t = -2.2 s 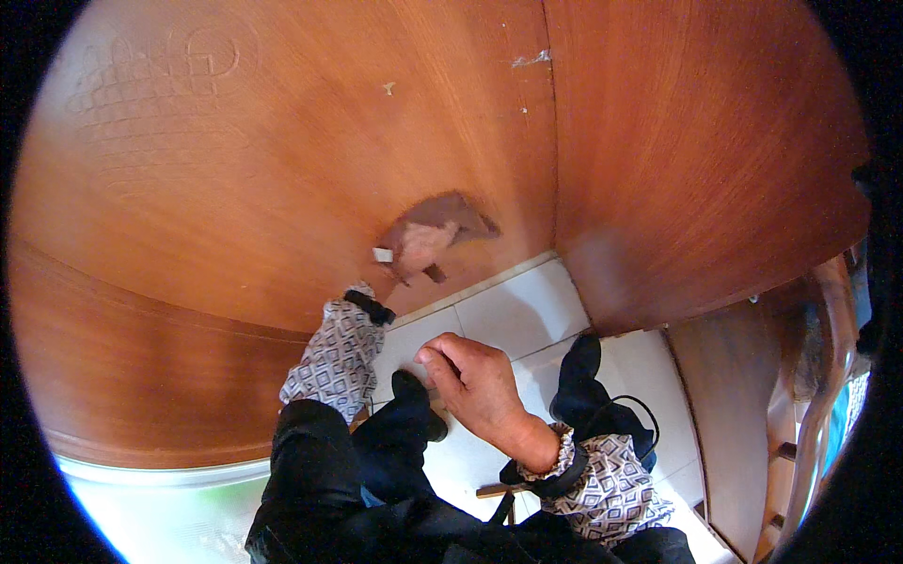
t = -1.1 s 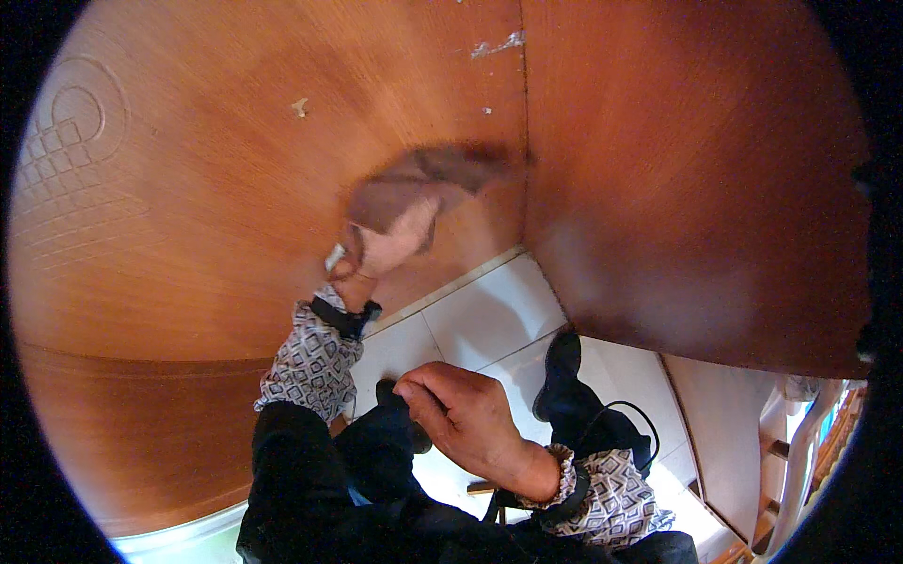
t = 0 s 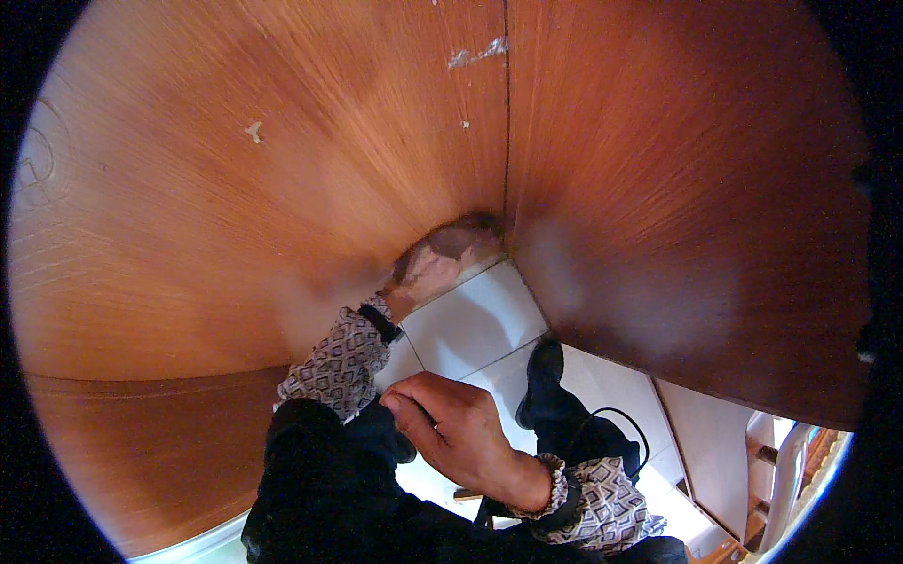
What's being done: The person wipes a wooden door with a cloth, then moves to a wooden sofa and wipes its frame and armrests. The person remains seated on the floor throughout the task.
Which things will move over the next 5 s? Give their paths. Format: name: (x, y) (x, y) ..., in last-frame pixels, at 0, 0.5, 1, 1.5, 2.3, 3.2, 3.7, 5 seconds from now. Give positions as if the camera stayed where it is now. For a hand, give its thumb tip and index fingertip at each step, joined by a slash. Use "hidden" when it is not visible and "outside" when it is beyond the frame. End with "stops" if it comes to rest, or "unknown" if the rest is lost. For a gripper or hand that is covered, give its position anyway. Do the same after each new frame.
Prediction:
brown cleaning cloth: (451, 241) (456, 117) (455, 249) (383, 314) (300, 345) (292, 311) (217, 415) hidden
left hand: (470, 252)/(473, 238) (476, 148)/(490, 119) (468, 263)/(473, 251) (399, 323)/(401, 312) (305, 344)/(306, 343) (271, 262)/(276, 249) (138, 376)/(161, 360) unknown
right hand: (390, 402)/(394, 393) (385, 404)/(391, 395) (375, 397)/(378, 387) (363, 392)/(366, 384) (372, 393)/(369, 393) (357, 345)/(372, 352) (815, 431)/(799, 431) (767, 491)/(802, 450)

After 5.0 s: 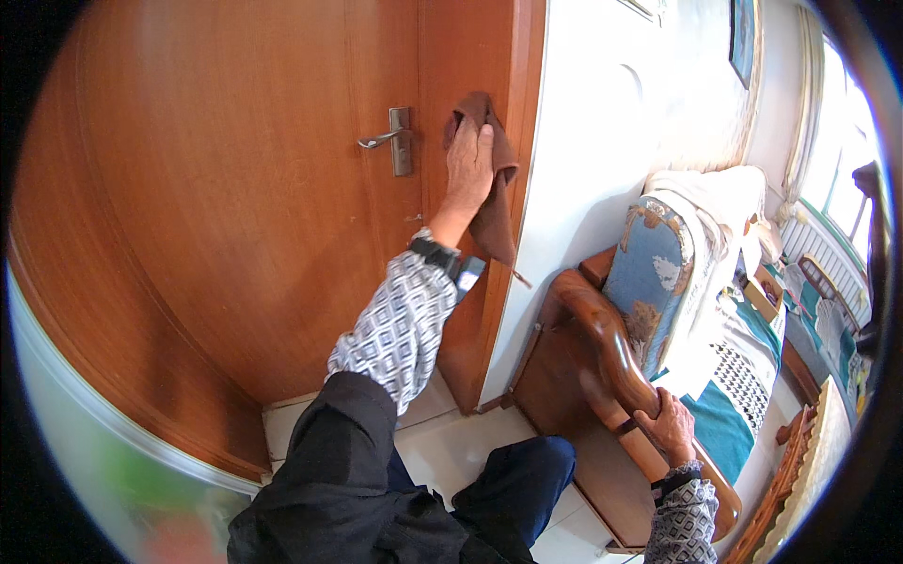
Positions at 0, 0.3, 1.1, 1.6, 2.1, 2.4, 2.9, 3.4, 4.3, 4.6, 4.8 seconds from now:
brown cleaning cloth: (487, 169) (481, 234) (467, 229) (436, 169) (442, 164) (426, 189) (431, 190) (438, 280) (445, 343) (451, 274) (442, 245)
left hand: (482, 131)/(477, 118) (474, 203)/(466, 194) (472, 207)/(464, 186) (436, 152)/(436, 138) (441, 139)/(438, 126) (422, 164)/(426, 150) (426, 168)/(422, 157) (431, 242)/(435, 236) (452, 343)/(453, 341) (445, 263)/(444, 257) (437, 237)/(436, 229)

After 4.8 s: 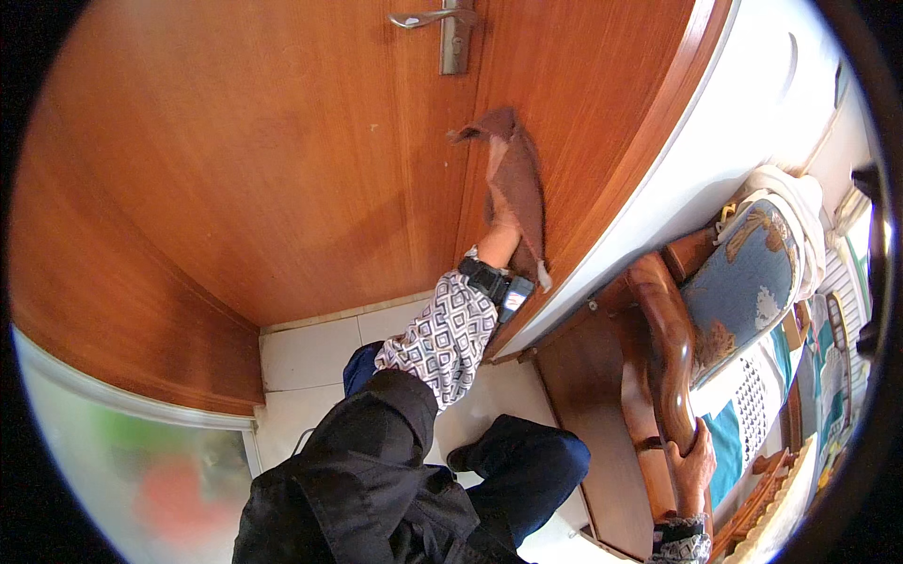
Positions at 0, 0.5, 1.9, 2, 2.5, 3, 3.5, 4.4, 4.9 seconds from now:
brown cleaning cloth: (516, 180) (494, 279) (475, 246) (472, 272) (457, 300) (452, 296) (475, 226) (463, 339) (468, 329)
left hand: (513, 169)/(510, 157) (494, 266)/(497, 260) (472, 224)/(473, 211) (472, 245)/(470, 236) (463, 282)/(464, 280) (458, 272)/(461, 273) (470, 192)/(477, 184) (478, 338)/(479, 344) (478, 337)/(484, 344)

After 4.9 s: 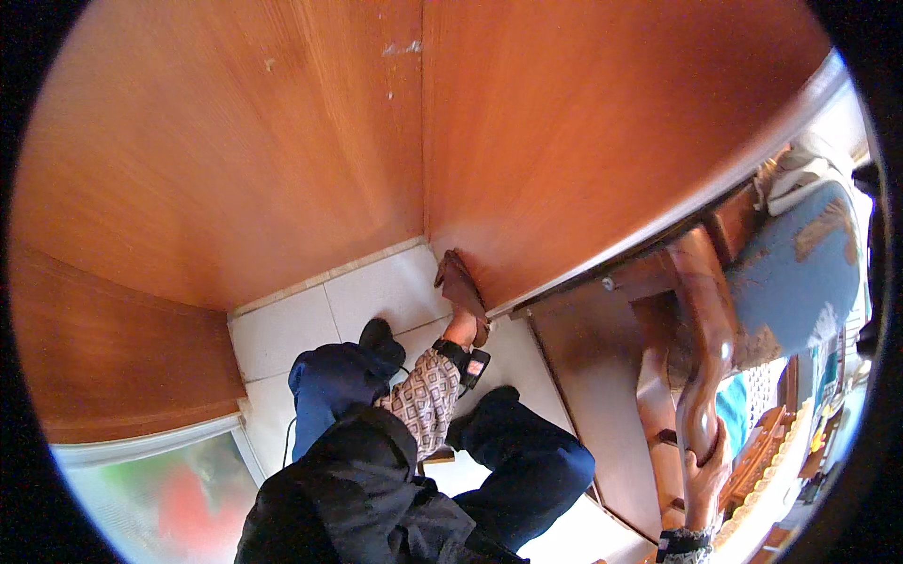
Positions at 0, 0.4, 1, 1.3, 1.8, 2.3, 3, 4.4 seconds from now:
brown cleaning cloth: (460, 286) (541, 172) hidden hidden (759, 22) (496, 281) (474, 302) (712, 368)
left hand: (474, 296)/(481, 301) (574, 179)/(555, 136) unknown
right hand: (687, 451)/(723, 418) (687, 428)/(721, 397) (685, 439)/(719, 413) (684, 439)/(718, 413) (689, 438)/(721, 413) (686, 442)/(722, 415) (683, 450)/(720, 420) (685, 438)/(716, 413)

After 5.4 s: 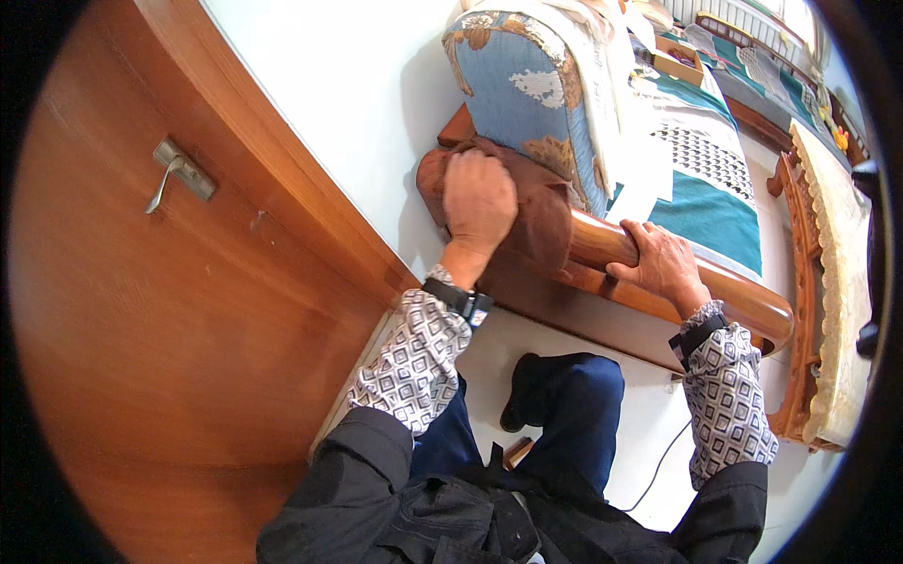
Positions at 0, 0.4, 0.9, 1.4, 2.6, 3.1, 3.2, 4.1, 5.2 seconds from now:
brown cleaning cloth: (525, 204) (608, 242) (636, 254) (642, 260) (670, 268) (762, 312) (750, 303) (753, 308) (719, 335)
left hand: (502, 173)/(497, 170) (601, 236)/(593, 229) (637, 237)/(625, 227) (635, 237)/(635, 223) (537, 299)/(540, 295) (540, 299)/(538, 302) (542, 300)/(538, 302) (519, 308)/(522, 302) (520, 310)/(520, 306)
right hand: (616, 269)/(630, 227) (618, 264)/(630, 224) (755, 277)/(757, 279) (721, 277)/(727, 258) (706, 263)/(711, 258) (782, 301)/(784, 298) (770, 291)/(773, 287) (773, 311)/(778, 302) (731, 330)/(731, 330)

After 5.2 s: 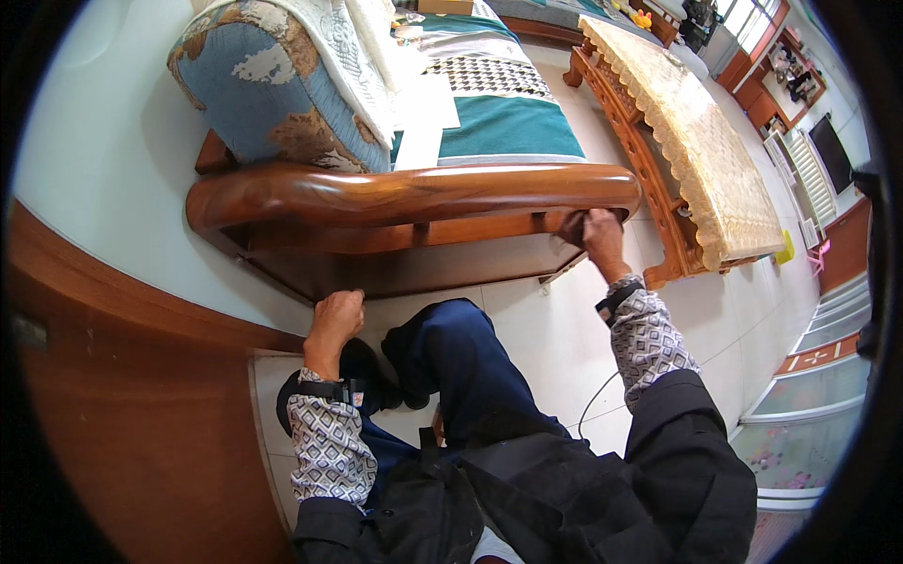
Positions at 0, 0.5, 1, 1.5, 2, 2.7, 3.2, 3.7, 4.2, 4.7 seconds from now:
brown cleaning cloth: (573, 228) (560, 230) (527, 236) (436, 237) (459, 237) (310, 243) (341, 243) (454, 233) (466, 235) (563, 232)
right hand: (583, 219)/(583, 219) (575, 224)/(577, 225) (530, 247)/(529, 233) (444, 229)/(448, 228) (468, 250)/(462, 241) (317, 248)/(312, 235) (354, 247)/(352, 234) (471, 248)/(457, 232) (475, 228)/(482, 226) (567, 233)/(569, 227)

